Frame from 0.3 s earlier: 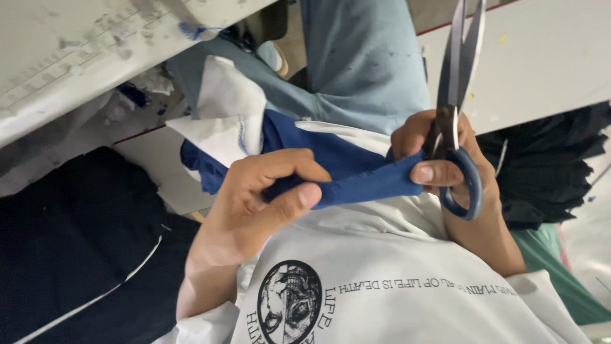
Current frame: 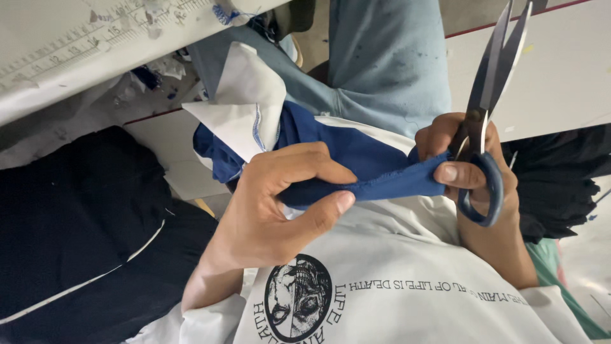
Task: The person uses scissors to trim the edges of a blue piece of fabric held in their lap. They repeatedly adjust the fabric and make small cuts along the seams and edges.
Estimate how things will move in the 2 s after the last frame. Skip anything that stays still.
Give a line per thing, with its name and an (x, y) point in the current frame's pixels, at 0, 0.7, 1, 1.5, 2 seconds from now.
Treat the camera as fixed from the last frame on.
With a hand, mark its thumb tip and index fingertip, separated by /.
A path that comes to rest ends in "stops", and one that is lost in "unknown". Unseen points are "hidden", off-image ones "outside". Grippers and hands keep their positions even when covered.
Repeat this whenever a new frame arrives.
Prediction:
scissors with dark blue handles: (476, 119) (428, 240) (432, 234) (440, 243) (416, 123)
blue and white fabric piece: (305, 139) (309, 128) (314, 123) (326, 122) (327, 131)
left hand: (352, 199)/(353, 197) (362, 183)/(373, 169) (366, 176)/(375, 165) (374, 176)/(375, 181) (324, 155)/(333, 160)
right hand: (439, 179)/(439, 173) (463, 287)/(427, 279) (472, 272)/(433, 268) (473, 292)/(444, 273) (393, 178)/(391, 164)

